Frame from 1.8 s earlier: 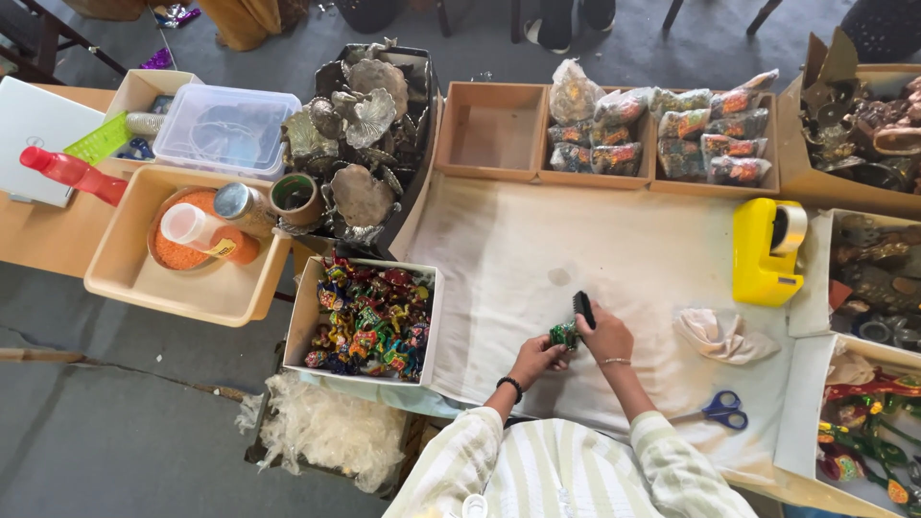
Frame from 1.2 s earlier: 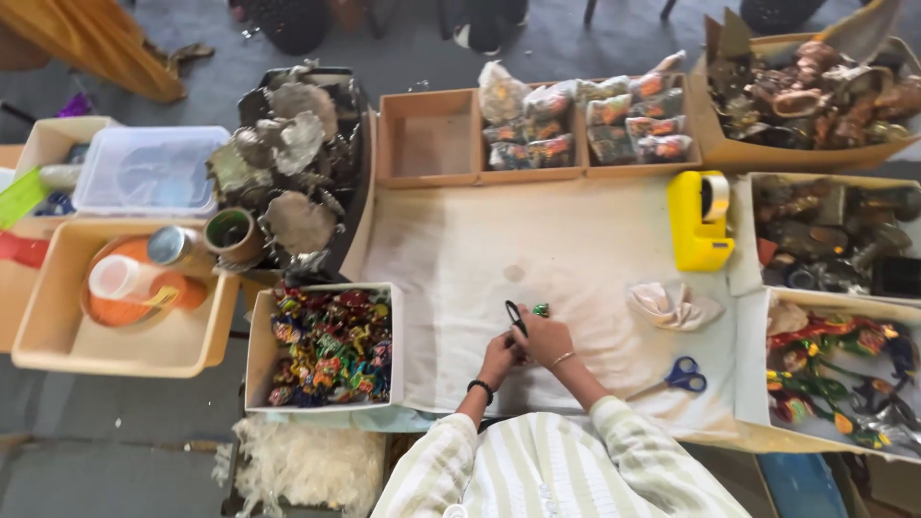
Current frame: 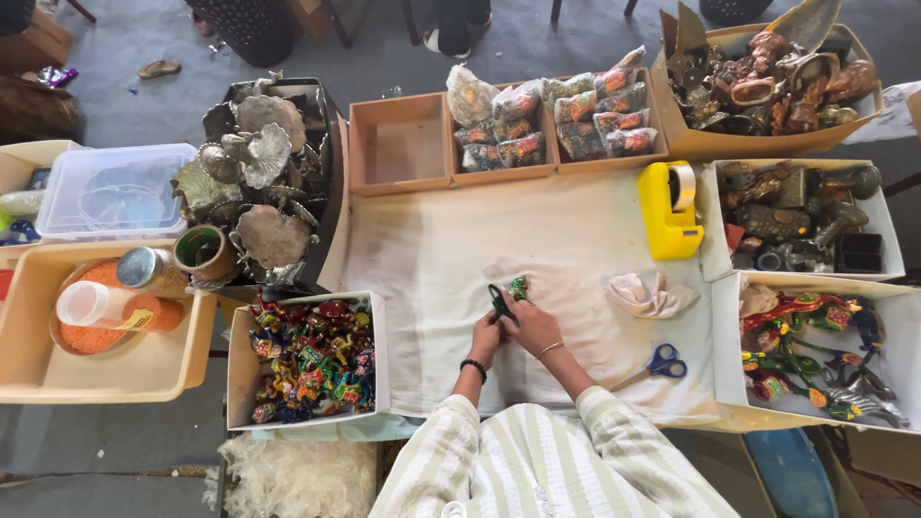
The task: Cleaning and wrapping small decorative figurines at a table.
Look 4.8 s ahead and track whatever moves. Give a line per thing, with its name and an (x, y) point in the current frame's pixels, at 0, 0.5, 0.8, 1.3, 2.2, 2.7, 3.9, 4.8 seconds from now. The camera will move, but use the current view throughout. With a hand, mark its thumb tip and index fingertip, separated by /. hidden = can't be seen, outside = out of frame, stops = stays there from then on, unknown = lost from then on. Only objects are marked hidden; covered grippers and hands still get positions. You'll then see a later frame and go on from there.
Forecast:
black scrubbing brush: (499, 301) (523, 293) (523, 293) (522, 287) (524, 292) (516, 293) (514, 281) (505, 291)
green metallic figurine: (514, 292) (506, 305) (506, 305) (505, 305) (504, 302) (502, 305) (501, 306) (524, 286)
right hand: (502, 319)/(503, 287) (522, 307)/(532, 280) (521, 308)/(531, 278) (517, 302)/(528, 275) (517, 307)/(536, 282) (511, 311)/(530, 282) (508, 294)/(523, 267) (501, 305)/(509, 276)

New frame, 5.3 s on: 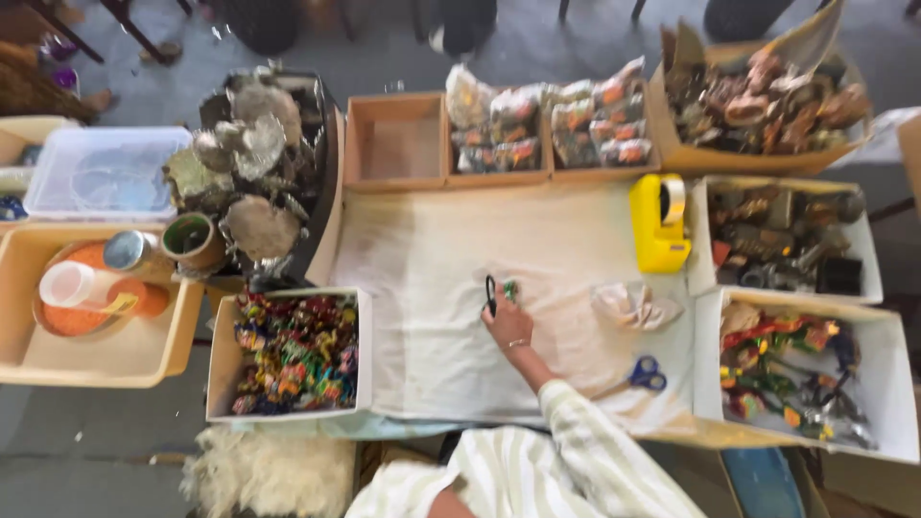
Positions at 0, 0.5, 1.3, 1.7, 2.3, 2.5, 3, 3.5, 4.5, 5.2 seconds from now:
black scrubbing brush: (491, 295) (488, 289) (525, 286) (519, 290) (516, 292) (509, 297) (519, 288) (516, 291) (528, 285) (505, 313)
right hand: (486, 305)/(500, 278) (486, 304)/(494, 277) (528, 285)/(527, 278) (520, 293)/(523, 283) (510, 305)/(520, 280) (505, 308)/(512, 282) (513, 299)/(523, 279) (511, 302)/(522, 280) (518, 293)/(536, 273) (502, 320)/(507, 292)

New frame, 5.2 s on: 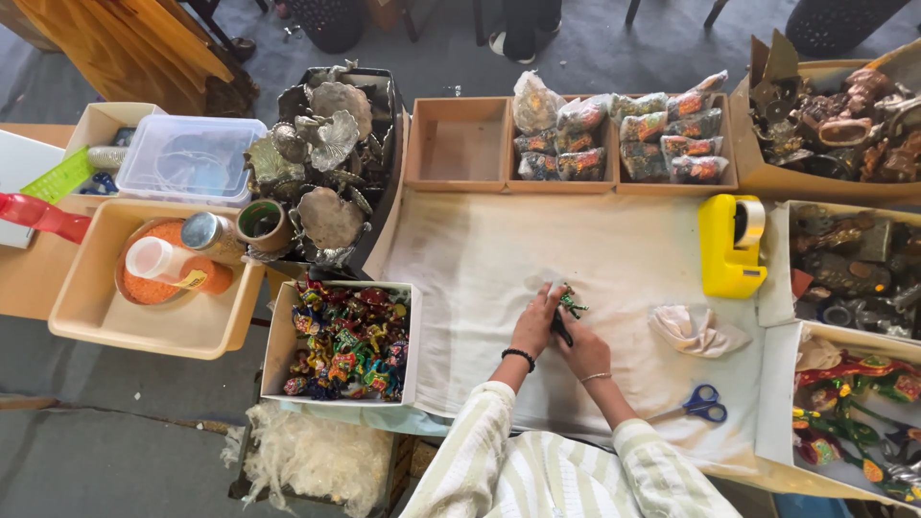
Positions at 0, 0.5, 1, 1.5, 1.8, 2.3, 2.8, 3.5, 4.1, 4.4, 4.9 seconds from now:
black scrubbing brush: (560, 327) (588, 320) (568, 301) (558, 304) (554, 294) (563, 317) (570, 315) (556, 300) (560, 299) (561, 316) (557, 310)
left hand: (550, 315)/(562, 288) (573, 315)/(580, 282) (559, 317)/(559, 307) (551, 318)/(549, 291) (557, 323)/(554, 288) (554, 315)/(552, 279) (561, 324)/(555, 279) (553, 313)/(547, 273) stops
right hand: (556, 333)/(562, 305) (582, 332)/(599, 311) (564, 316)/(575, 297) (558, 322)/(564, 299) (552, 307)/(561, 302) (562, 332)/(566, 316) (566, 328)/(574, 313) (555, 315)/(563, 300) (556, 312)/(562, 297) (560, 328)/(562, 311) (555, 321)/(557, 296)

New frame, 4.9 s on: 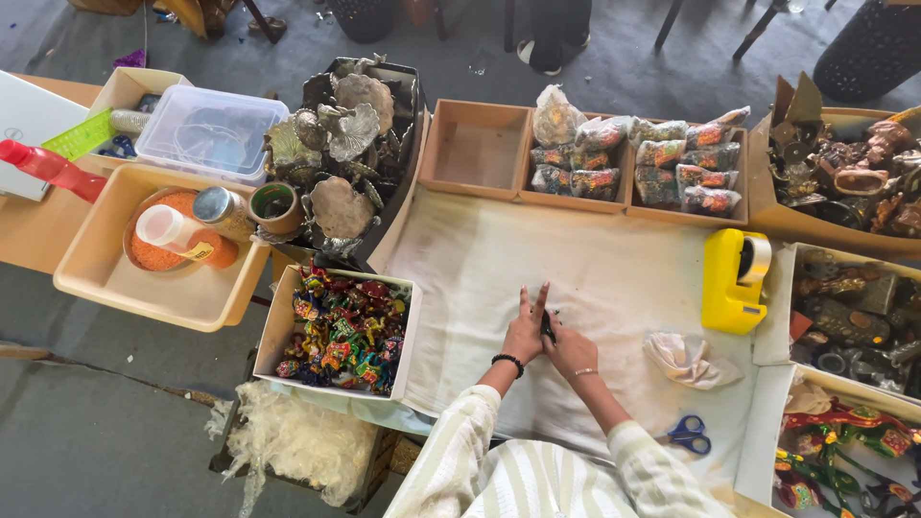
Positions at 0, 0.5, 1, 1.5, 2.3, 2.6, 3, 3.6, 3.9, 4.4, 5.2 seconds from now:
black scrubbing brush: (547, 325) (543, 299) (548, 321) (549, 335) (546, 310) (546, 309) (547, 310) (547, 310) (557, 326) stops
right hand: (543, 336)/(548, 311) (546, 318)/(550, 306) (543, 334)/(545, 313) (542, 347)/(547, 326) (543, 323)/(551, 304) (543, 322)/(550, 305) (543, 321)/(550, 307) (543, 322)/(552, 304) (549, 333)/(558, 311) (550, 341)/(554, 326) (552, 336)/(559, 326)

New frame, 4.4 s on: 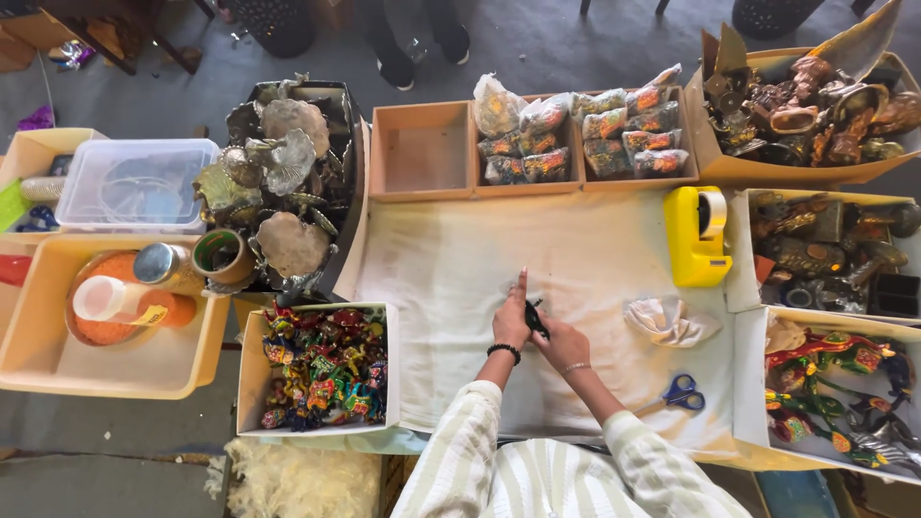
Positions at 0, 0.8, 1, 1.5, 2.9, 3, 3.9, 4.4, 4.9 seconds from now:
green metallic figurine: (534, 305) (536, 311) (536, 313) (529, 311) (523, 311) (523, 320) (524, 323) (527, 308) (519, 308)
left hand: (527, 316)/(522, 267) (527, 318)/(524, 267) (526, 314)/(522, 267) (529, 324)/(517, 266) (524, 337)/(513, 310) (523, 337)/(516, 313) (526, 350)/(515, 320) (523, 308)/(519, 299) (522, 328)/(507, 301)
right hand: (533, 331)/(534, 314) (534, 324)/(540, 313) (536, 346)/(541, 325) (538, 318)/(545, 303) (537, 326)/(549, 303) (534, 330)/(545, 305) (534, 337)/(547, 315) (541, 325)/(554, 300) (545, 324)/(545, 309)

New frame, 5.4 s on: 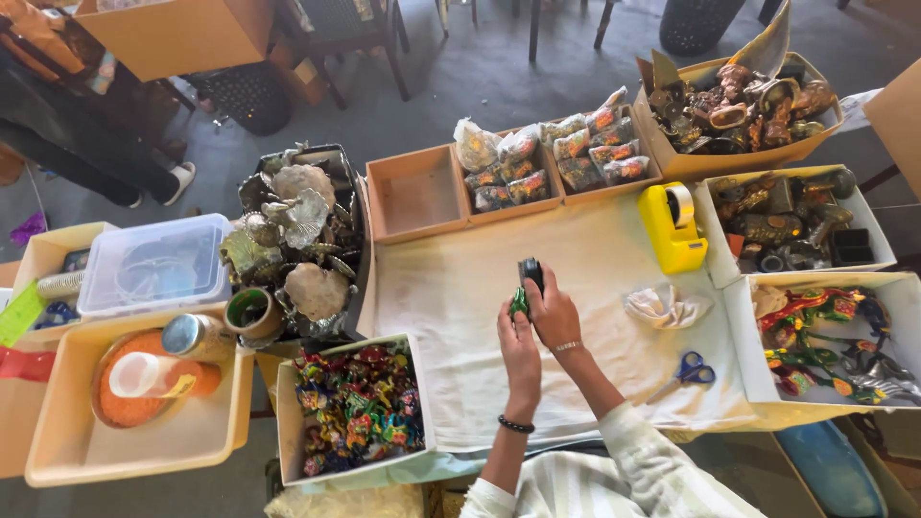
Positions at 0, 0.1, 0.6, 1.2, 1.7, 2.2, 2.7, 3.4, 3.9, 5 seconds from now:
black scrubbing brush: (531, 279) (526, 302) (534, 315) (538, 336) (525, 335) (538, 323) (522, 321) (540, 308) (547, 288) (564, 317)
green metallic figurine: (518, 304) (509, 301) (514, 296) (519, 319) (506, 319) (519, 320) (503, 324) (525, 312) hidden (545, 328)
left hand: (522, 312)/(513, 298) (508, 310)/(503, 296) (510, 303)/(523, 299) (509, 315)/(524, 313) (501, 326)/(514, 319) (515, 327)/(527, 319) (495, 325)/(507, 316) (510, 310)/(524, 304) (534, 311)/(554, 307) (515, 314)/(536, 309)
right hand: (528, 283)/(539, 271) (526, 303)/(538, 282) (535, 314)/(549, 288) (544, 344)/(557, 308) (531, 344)/(541, 307) (542, 332)/(554, 294) (529, 334)/(538, 296) (539, 328)/(555, 293) (545, 312)/(557, 276) (579, 318)/(579, 292)

